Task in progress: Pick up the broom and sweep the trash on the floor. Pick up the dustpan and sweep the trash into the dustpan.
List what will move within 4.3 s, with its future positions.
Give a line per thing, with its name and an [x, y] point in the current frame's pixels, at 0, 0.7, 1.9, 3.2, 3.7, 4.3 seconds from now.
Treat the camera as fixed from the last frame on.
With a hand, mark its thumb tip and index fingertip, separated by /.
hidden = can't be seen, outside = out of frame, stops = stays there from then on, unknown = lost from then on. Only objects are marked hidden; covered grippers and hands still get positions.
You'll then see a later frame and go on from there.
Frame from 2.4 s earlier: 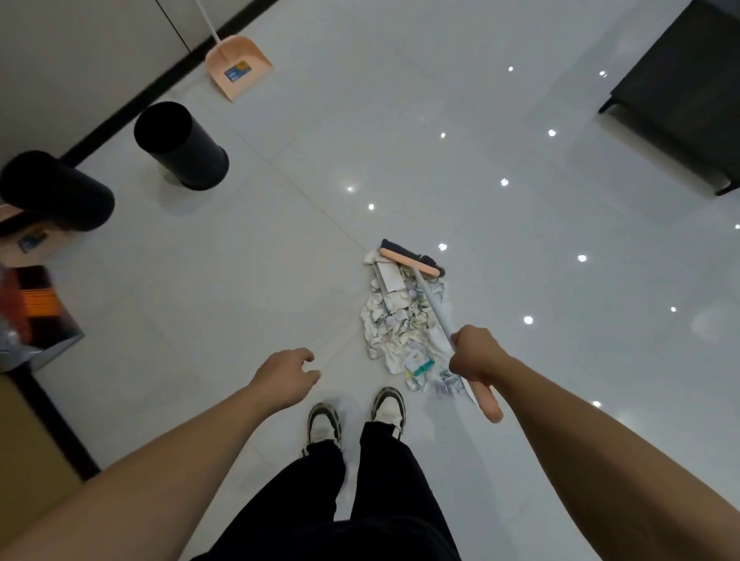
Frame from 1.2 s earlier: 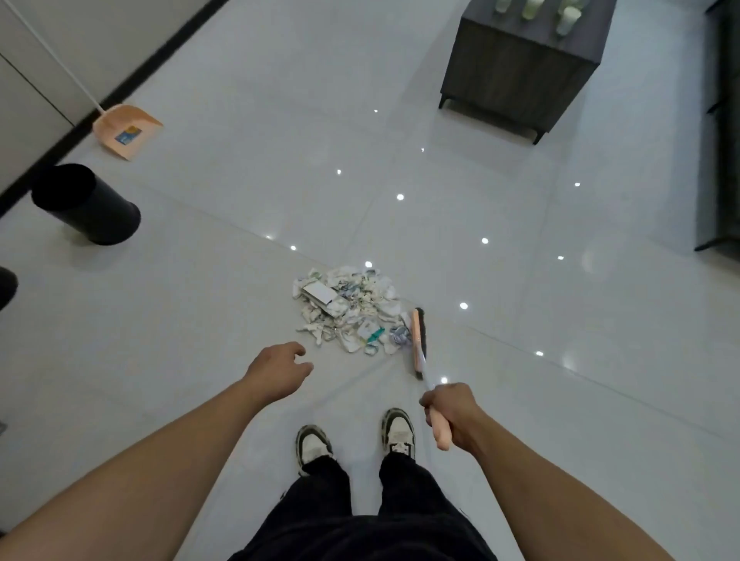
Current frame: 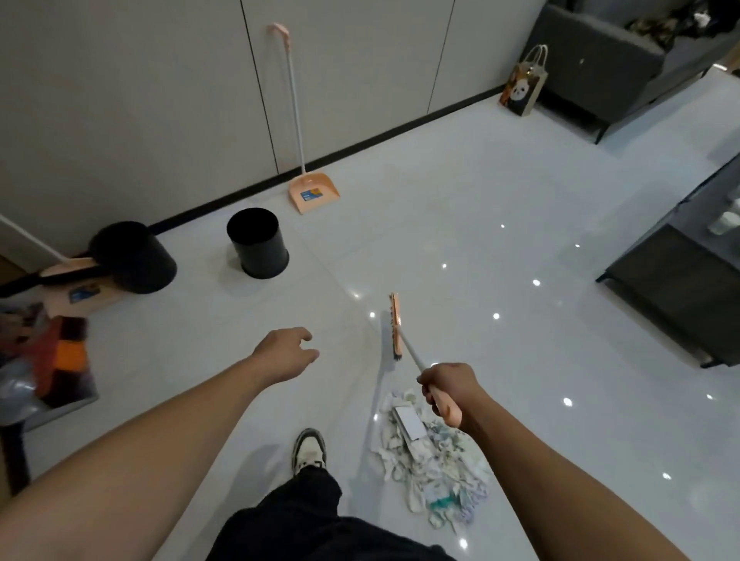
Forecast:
peach broom with white pole: [409, 349] [358, 182] [350, 82] [467, 167] [480, 262] [496, 340]
peach long-handled dustpan: [312, 191] [312, 191] [312, 187] [454, 230] [477, 353] [483, 382]
left hand: [317, 351]/[309, 336] [283, 179]/[276, 179] [284, 37]/[291, 33] [486, 107]/[489, 102] [546, 217]/[547, 220] [590, 282]/[587, 278]
right hand: [423, 387]/[424, 385] [366, 203]/[365, 198] [355, 88]/[354, 90] [447, 172]/[448, 179] [447, 241]/[442, 246] [464, 313]/[464, 308]

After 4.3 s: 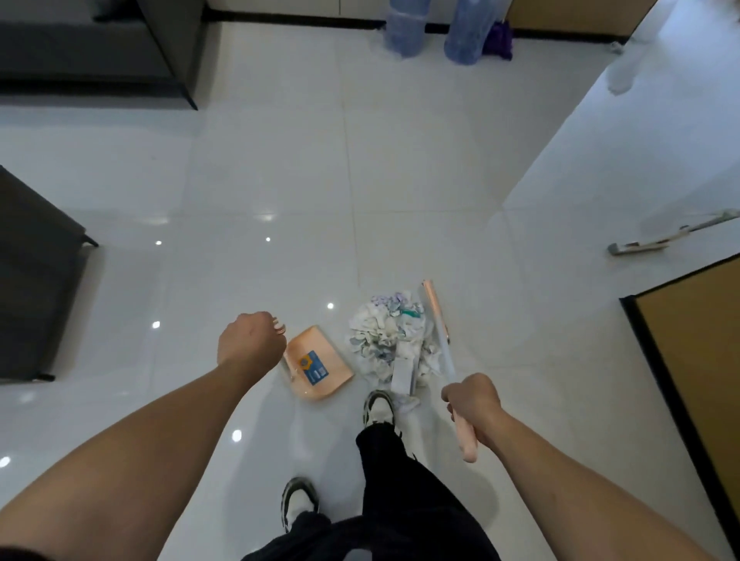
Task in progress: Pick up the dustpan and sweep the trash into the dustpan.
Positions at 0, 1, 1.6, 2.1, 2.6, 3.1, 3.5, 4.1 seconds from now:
peach broom with white pole: [444, 347] [398, 306] [360, 314] [372, 324] [404, 377] [424, 453] [433, 549] outside
peach long-handled dustpan: [313, 364] [351, 283] [325, 287] [303, 310] [291, 360] [325, 398] [326, 442] outside
pile of crumpled paper trash: [391, 340] [384, 346] [376, 341] [365, 349] [327, 341] [355, 322] [403, 333] [525, 555]
left hand: [269, 338]/[266, 344] [321, 253]/[312, 258] [294, 262]/[286, 268] [266, 294]/[257, 301] [234, 332]/[225, 349] [246, 345]/[235, 360] [265, 356]/[251, 363] outside
right hand: [449, 397]/[455, 400] [427, 339]/[424, 334] [388, 357]/[390, 342] [386, 371]/[391, 360] [407, 427]/[415, 423] [427, 514]/[428, 517] outside outside

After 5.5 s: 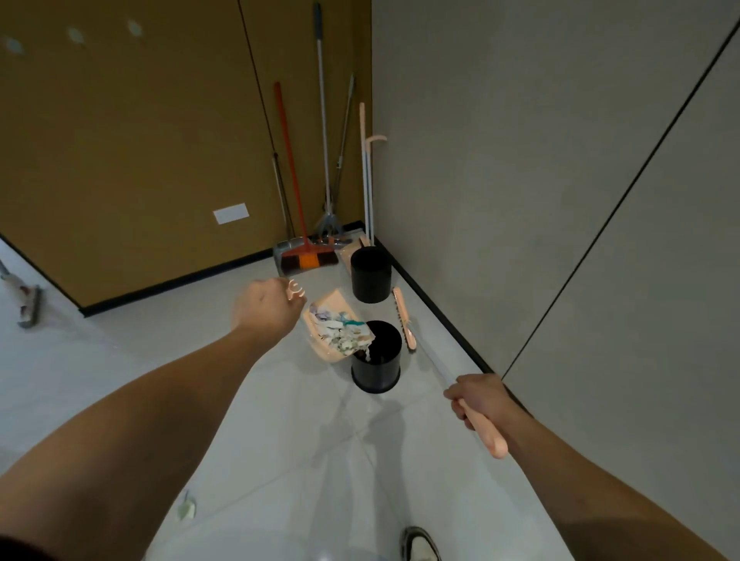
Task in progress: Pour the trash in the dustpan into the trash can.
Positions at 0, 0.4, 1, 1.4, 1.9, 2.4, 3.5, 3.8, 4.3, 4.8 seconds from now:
peach broom with white pole: [431, 359] [429, 376] [425, 378] [424, 369] [427, 367] [428, 360] [424, 350] [423, 350] [424, 342] [423, 361]
peach long-handled dustpan: [334, 326] [338, 330] [344, 322] [349, 319] [352, 314] [358, 310] [354, 290] [355, 288] [351, 284] [285, 325]
pile of crumpled paper trash: [343, 332] [346, 337] [349, 326] [352, 326] [356, 326] [363, 331] [116, 531] stops
left hand: [299, 290]/[289, 301] [317, 302]/[308, 300] [328, 318]/[319, 318] [324, 317]/[322, 316] [325, 317]/[326, 314] [331, 317]/[336, 309] [314, 311]/[321, 308] [308, 313]/[319, 308] [300, 303]/[308, 298] [257, 311]/[252, 315]
right hand: [450, 399]/[461, 399] [447, 421]/[456, 418] [436, 418]/[445, 410] [437, 411]/[446, 403] [438, 406]/[445, 391] [438, 399]/[443, 386] [435, 387]/[439, 385] [434, 385]/[437, 380] [434, 379]/[437, 372] [428, 393]/[427, 396]

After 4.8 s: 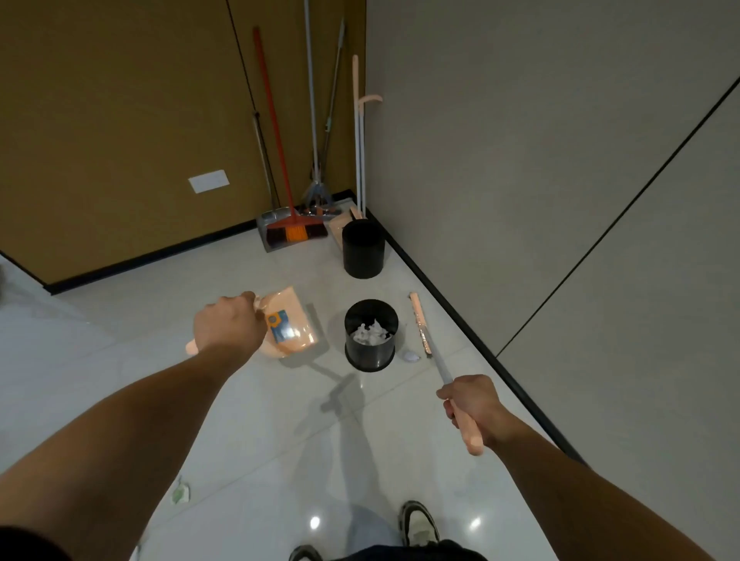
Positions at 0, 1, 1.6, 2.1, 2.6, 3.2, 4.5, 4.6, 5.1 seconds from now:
peach broom with white pole: [438, 361] [461, 326] [446, 383] [411, 410] [243, 480] outside outside outside outside
peach long-handled dustpan: [284, 324] [404, 352] [398, 366] [360, 408] outside outside outside outside outside
pile of crumpled paper trash: [371, 334] [371, 334] [371, 334] [371, 334] [371, 334] [371, 334] outside outside [51, 560]
left hand: [252, 309]/[246, 313] [365, 360]/[359, 373] [356, 366]/[350, 376] [301, 429]/[298, 443] outside outside outside outside outside
right hand: [444, 395]/[443, 399] [479, 347]/[477, 349] [484, 414]/[483, 411] [452, 441]/[444, 434] [291, 493]/[291, 485] [38, 478]/[28, 470] outside outside [19, 513]/[17, 508]

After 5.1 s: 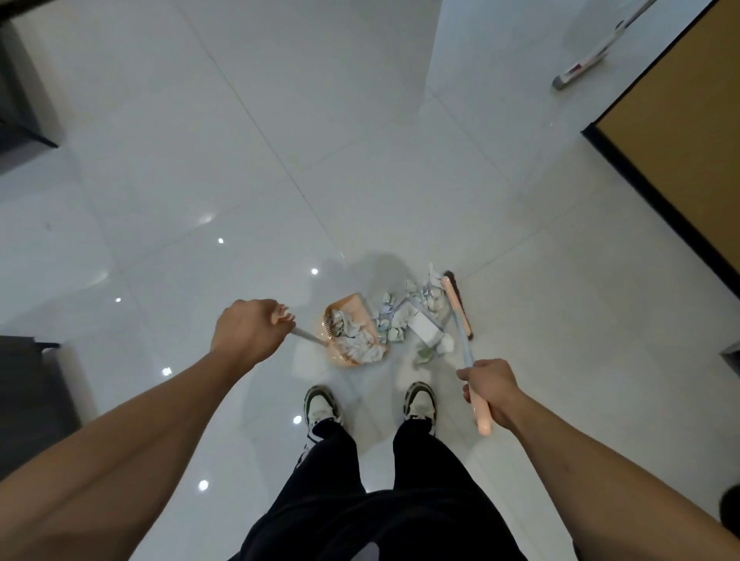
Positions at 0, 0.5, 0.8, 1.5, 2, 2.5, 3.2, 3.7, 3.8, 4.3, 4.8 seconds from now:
peach broom with white pole: [465, 345] [399, 353] [407, 354] [447, 371] [540, 556] outside outside outside outside outside outside
peach long-handled dustpan: [351, 331] [354, 332] [357, 335] [372, 351] [441, 463] outside outside outside outside outside outside
pile of crumpled paper trash: [393, 325] [361, 335] [360, 334] [376, 303] [460, 323] [642, 479] outside outside outside outside outside
left hand: [288, 316]/[273, 328] [320, 303]/[303, 315] [308, 307]/[291, 320] [317, 297]/[298, 302] [429, 373]/[404, 372] outside outside outside outside outside outside
right hand: [461, 378]/[466, 378] [427, 398]/[425, 389] [441, 395]/[441, 391] [463, 418]/[470, 422] outside outside outside outside outside outside outside

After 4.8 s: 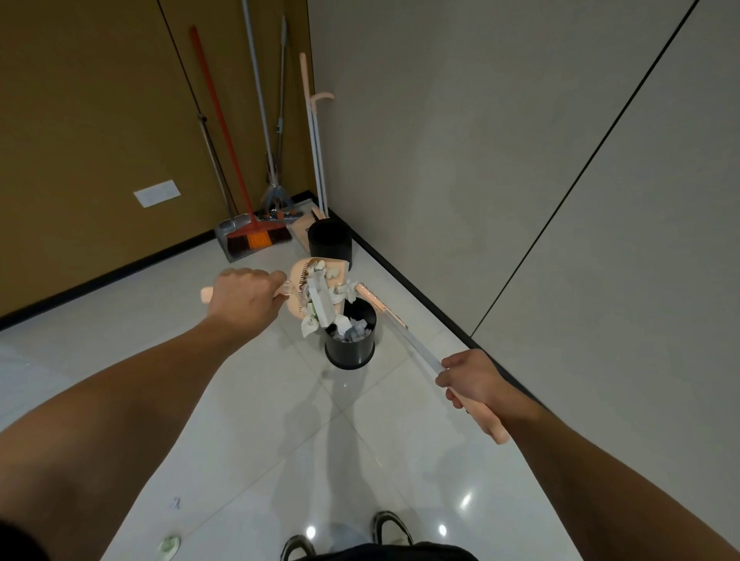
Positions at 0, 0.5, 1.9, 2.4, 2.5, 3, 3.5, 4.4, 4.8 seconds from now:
peach broom with white pole: [414, 344] [416, 341] [420, 350] [419, 348] [417, 346] [404, 344] [384, 319] [366, 229] [339, 226]
peach long-handled dustpan: [318, 289] [317, 290] [334, 289] [330, 284] [328, 280] [284, 273] [273, 254] [307, 240] [291, 236]
pile of crumpled paper trash: [324, 297] [314, 302] [338, 323] [348, 323] stops
left hand: [281, 290]/[273, 291] [271, 300]/[273, 297] [278, 304]/[290, 298] [263, 303]/[274, 301] [258, 305]/[268, 302] [224, 294]/[222, 292] [200, 241]/[186, 246] [247, 234]/[240, 235] [241, 235]/[234, 232]
right hand: [442, 383]/[441, 375] [441, 388]/[450, 386] [442, 394]/[446, 389] [439, 393]/[444, 392] [437, 392]/[449, 394] [419, 385]/[421, 390] [394, 348]/[393, 352] [376, 243]/[376, 242] [346, 238]/[344, 239]

